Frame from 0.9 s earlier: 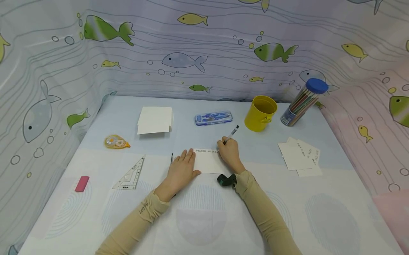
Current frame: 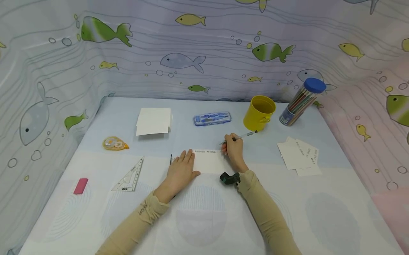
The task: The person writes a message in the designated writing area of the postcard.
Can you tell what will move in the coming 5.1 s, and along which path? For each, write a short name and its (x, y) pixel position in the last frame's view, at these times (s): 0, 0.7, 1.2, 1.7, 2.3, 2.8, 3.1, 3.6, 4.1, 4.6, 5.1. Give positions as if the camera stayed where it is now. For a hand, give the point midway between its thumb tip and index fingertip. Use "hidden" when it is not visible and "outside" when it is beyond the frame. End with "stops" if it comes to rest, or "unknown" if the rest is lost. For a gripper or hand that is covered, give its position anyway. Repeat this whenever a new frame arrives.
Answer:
clear pen with black grip: (239, 137) (241, 138) (243, 139) (245, 141) (248, 143) (248, 144) (248, 143) (243, 143) (233, 146) (229, 146) (228, 146)
pen cap with black clip: (171, 160) (171, 160) (171, 160) (171, 160) (172, 159) (172, 158) (178, 153) (196, 144) (202, 146) stops
right hand: (225, 140) (224, 138) (226, 137) (229, 138) (231, 141) (232, 141) (231, 142) (229, 140) (220, 143) (216, 144) (216, 145)

